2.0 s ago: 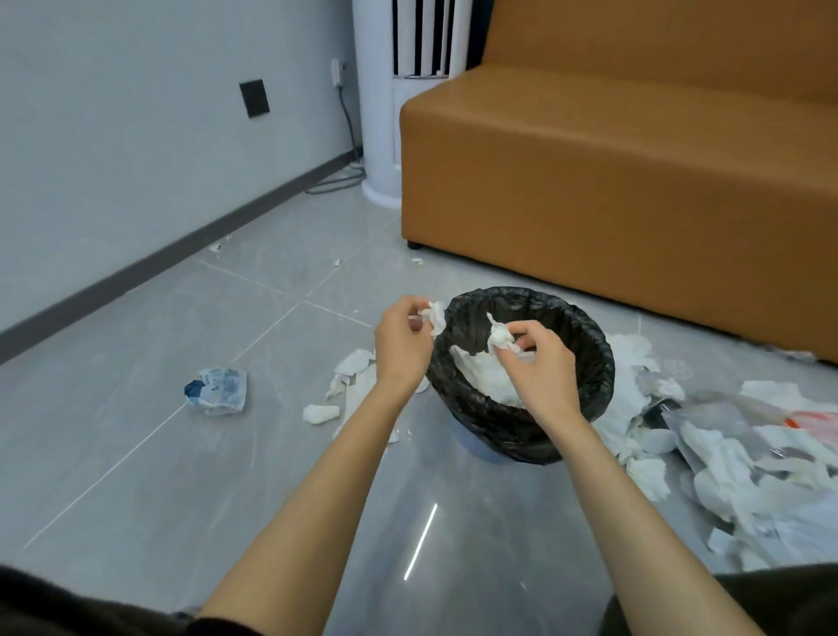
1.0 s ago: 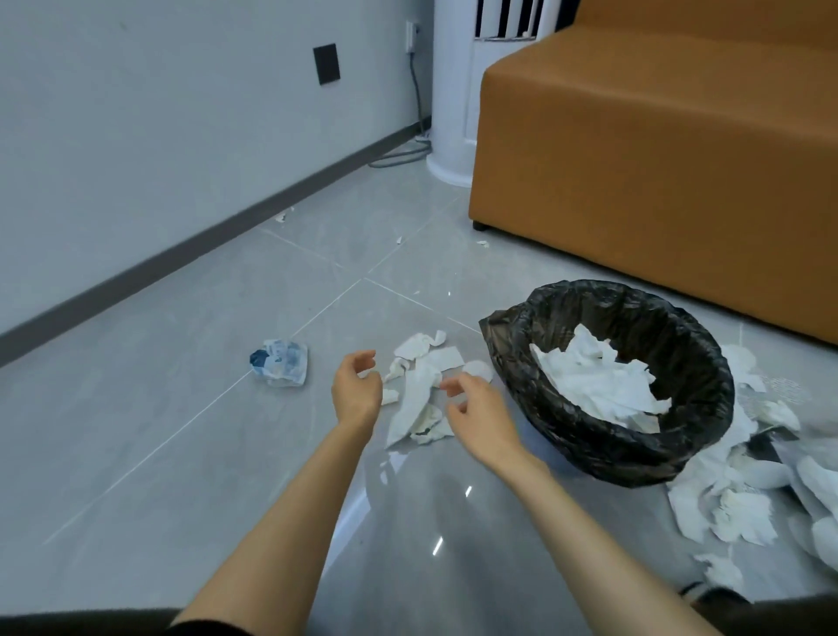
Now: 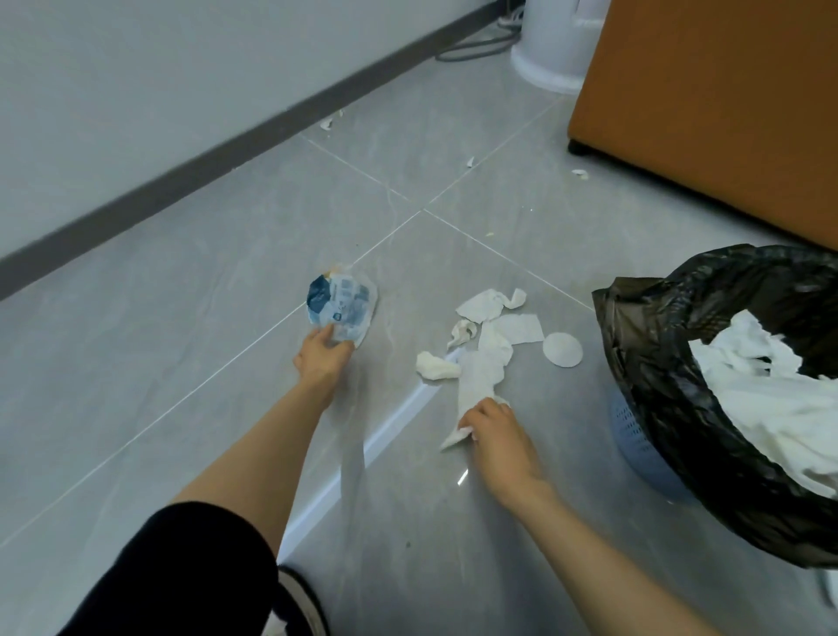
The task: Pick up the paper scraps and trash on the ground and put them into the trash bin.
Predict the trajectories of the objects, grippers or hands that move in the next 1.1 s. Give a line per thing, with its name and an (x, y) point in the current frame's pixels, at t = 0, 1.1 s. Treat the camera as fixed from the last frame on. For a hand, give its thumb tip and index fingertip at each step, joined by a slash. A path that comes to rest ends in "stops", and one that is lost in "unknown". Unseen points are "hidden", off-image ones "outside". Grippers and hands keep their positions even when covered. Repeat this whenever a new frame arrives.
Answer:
blue and white plastic pouch: (340, 306) outside
long white tissue piece: (477, 393) outside
left hand: (350, 340)/(329, 325) outside/(833, 116)
right hand: (484, 430)/(463, 418) outside

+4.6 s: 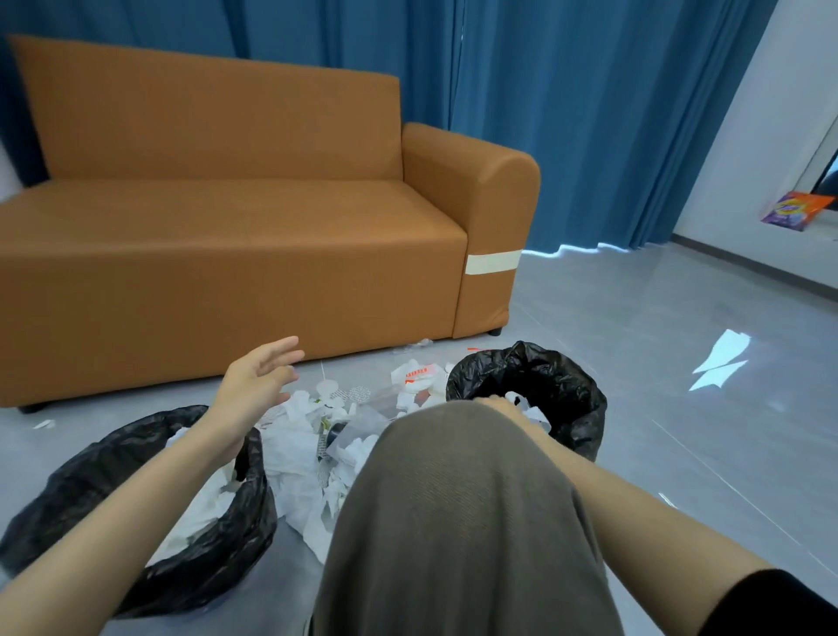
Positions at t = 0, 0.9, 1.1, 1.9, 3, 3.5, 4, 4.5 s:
blue trash bin with black liner: (144, 511) (144, 511) (144, 511) (45, 542) (157, 504) (169, 523) stops
white printed paper sheet: hidden hidden hidden (411, 473) (355, 503) (303, 404) (200, 500) (200, 500)
left hand: (291, 369)/(298, 335) (110, 417)/(122, 377) (113, 476)/(129, 435) (197, 462)/(177, 443) (265, 494)/(276, 442) (234, 487)/(237, 459) (150, 484)/(145, 445) (302, 514)/(266, 489)
right hand: (473, 425)/(473, 414) (291, 386)/(291, 398) (262, 432)/(267, 424) (311, 482)/(303, 473) (359, 529)/(369, 527) (320, 405)/(322, 407) (295, 431)/(297, 416) (398, 567)/(434, 504)

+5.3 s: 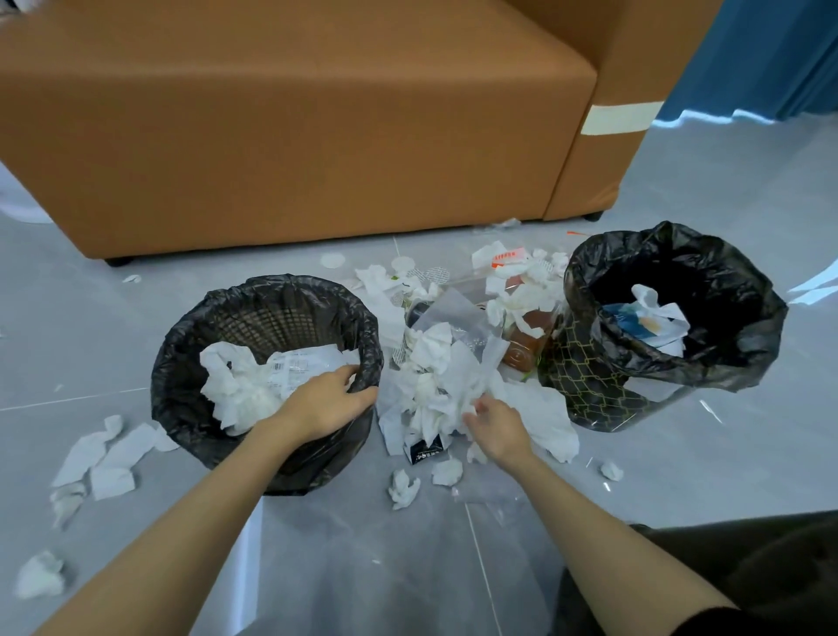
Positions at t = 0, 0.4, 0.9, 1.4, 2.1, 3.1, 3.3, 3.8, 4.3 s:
blue trash bin with black liner: (267, 383) (249, 388) (294, 394) (262, 344) stops
clear wrapper with orange label: hidden (439, 345) (315, 345) stops
translucent plastic sheet: hidden (492, 496) (492, 496) (492, 496) (497, 485) (611, 211) (676, 199) (649, 314) (649, 314)
left hand: (376, 383)/(363, 368) (349, 415)/(347, 414) (346, 465)/(355, 424) (277, 392)/(301, 351) (400, 436)/(425, 404) (455, 320)/(447, 274) (472, 315)/(469, 269) (431, 370)/(428, 334) (406, 489)/(406, 444)
right hand: (470, 410)/(472, 412) (454, 284)/(457, 303) (368, 327)/(367, 301) (477, 409)/(479, 396) (498, 483)/(488, 461) (685, 171)/(657, 169) (737, 216)/(721, 195) (526, 315)/(517, 295) (470, 492)/(476, 438)

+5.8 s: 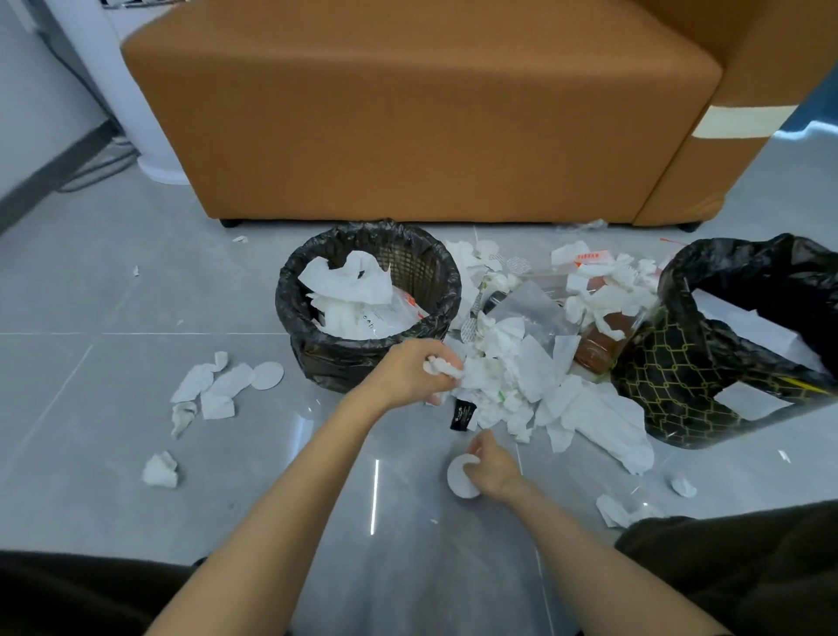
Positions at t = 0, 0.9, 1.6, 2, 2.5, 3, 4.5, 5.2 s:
blue trash bin with black liner: (368, 304) (368, 304) (344, 280) (345, 284) (344, 292) (349, 306) stops
pair of small tissue scraps: (443, 367) (381, 307) hidden hidden hidden hidden hidden hidden
round white cotton pad: (463, 476) (484, 319) hidden hidden hidden hidden hidden hidden
large bunch of white tissues: (508, 376) (508, 376) (492, 386) (459, 418) (454, 262) (375, 265) (360, 284) (360, 284)
small black wrapper: (462, 414) (462, 414) (462, 414) (462, 414) (462, 414) (462, 414) (416, 516) (453, 369)
crumpled white tissue bunch: hidden hidden hidden (454, 454) (454, 454) (454, 454) (449, 479) (492, 315)
left hand: (458, 380)/(462, 369) (396, 311)/(390, 283) (342, 339)/(373, 303) (366, 327)/(383, 298) (369, 332)/(378, 300) (334, 353)/(353, 333) (428, 482)/(434, 467) (458, 340)/(462, 332)
right hand: (472, 462)/(474, 448) (483, 320)/(483, 302) (491, 418)/(488, 387) (477, 424)/(470, 420) (477, 274)/(471, 265) (381, 273)/(369, 227) (457, 478)/(456, 471) (486, 303)/(490, 295)

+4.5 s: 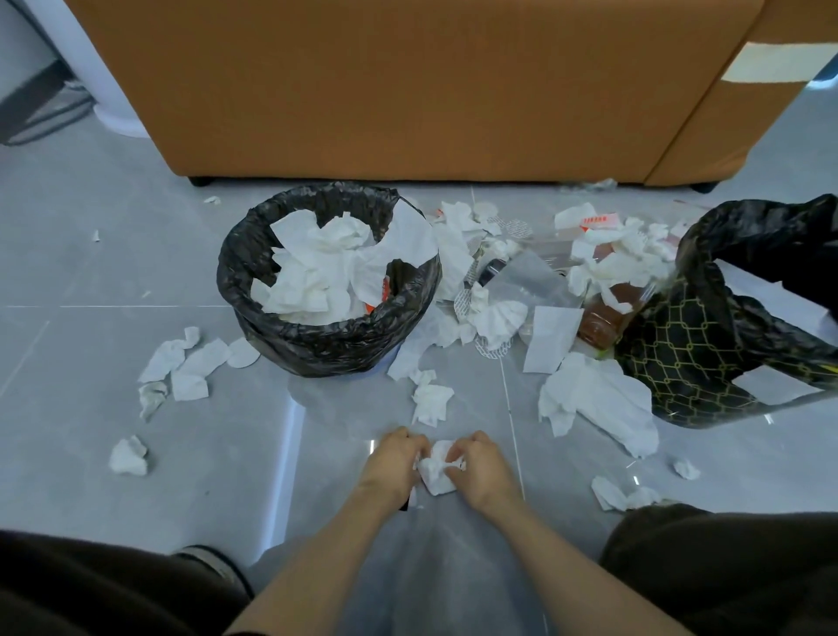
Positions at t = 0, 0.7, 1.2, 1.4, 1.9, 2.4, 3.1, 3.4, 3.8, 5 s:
small black wrapper: (406, 501) (445, 355) (382, 337) (358, 331) (304, 316) stops
crumpled white tissue bunch: (440, 468) (491, 294) (333, 270) (333, 270) (333, 270) hidden hidden hidden hidden hidden
crumpled white tissue scrap: (429, 400) (429, 400) (429, 400) (429, 400) (429, 400) (446, 384) (469, 414) (469, 427) (480, 374) (313, 279)
torn white tissue pieces: (560, 400) (560, 400) (560, 400) (560, 400) (560, 400) (568, 391) (519, 409) (506, 418) (529, 402) (342, 244)
left hand: (418, 470)/(425, 453) (451, 323)/(456, 314) (288, 265)/(273, 230) (309, 261)/(301, 221) (461, 333)/(482, 303) (455, 397)/(447, 363) (473, 424)/(469, 378) (466, 428)/(476, 411) (483, 375)/(484, 357) (285, 269)/(285, 249)
right hand: (449, 465)/(448, 457) (485, 279)/(489, 270) (355, 229)/(367, 199) (397, 250)/(404, 215) (541, 359)/(545, 345) (556, 415)/(574, 382) (506, 415)/(529, 375) (506, 442)/(502, 411) (524, 384)/(524, 373) (328, 231)/(334, 210)

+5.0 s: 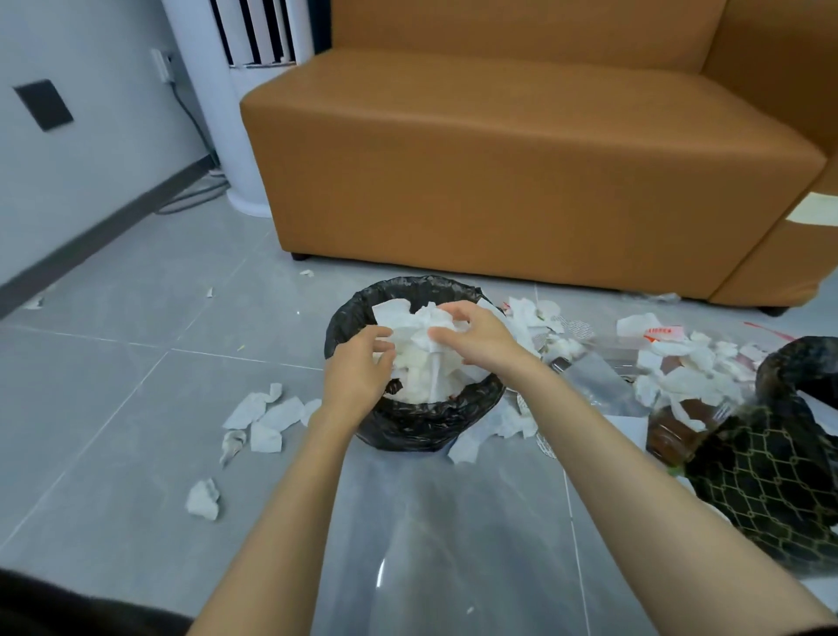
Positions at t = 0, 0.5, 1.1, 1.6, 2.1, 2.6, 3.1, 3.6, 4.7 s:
blue trash bin with black liner: (416, 362) (420, 362) (427, 364) (425, 365) (419, 352) (413, 329) stops
torn white tissue pieces: (439, 334) (399, 359) (404, 363) (404, 363) hidden hidden hidden hidden hidden
white tissue wad: (203, 498) (203, 498) (203, 498) (203, 498) (203, 498) (203, 498) (203, 498) (201, 488) (314, 456)
cluster of flat paper scraps: (262, 418) (262, 418) (262, 418) (262, 418) (262, 418) (262, 418) (262, 418) (262, 418) (330, 435)
round white cotton pad: (313, 412) (313, 412) (313, 412) (313, 412) (313, 412) (313, 412) (313, 412) (313, 412) (390, 451)
left hand: (388, 349)/(389, 331) (354, 358)/(338, 333) (353, 361)/(330, 333) (360, 359)/(334, 331) (390, 352)/(369, 317) (375, 367)/(356, 335) (294, 436)/(277, 419) (244, 466)/(206, 447) (310, 478)/(307, 446)
right hand: (432, 323)/(436, 305) (412, 381)/(394, 364) (410, 410)/(386, 396) (429, 370)/(416, 357) (452, 387)/(449, 381) (460, 358)/(458, 350) (397, 464)/(396, 457) (288, 442)/(277, 414) (349, 471)/(331, 445)

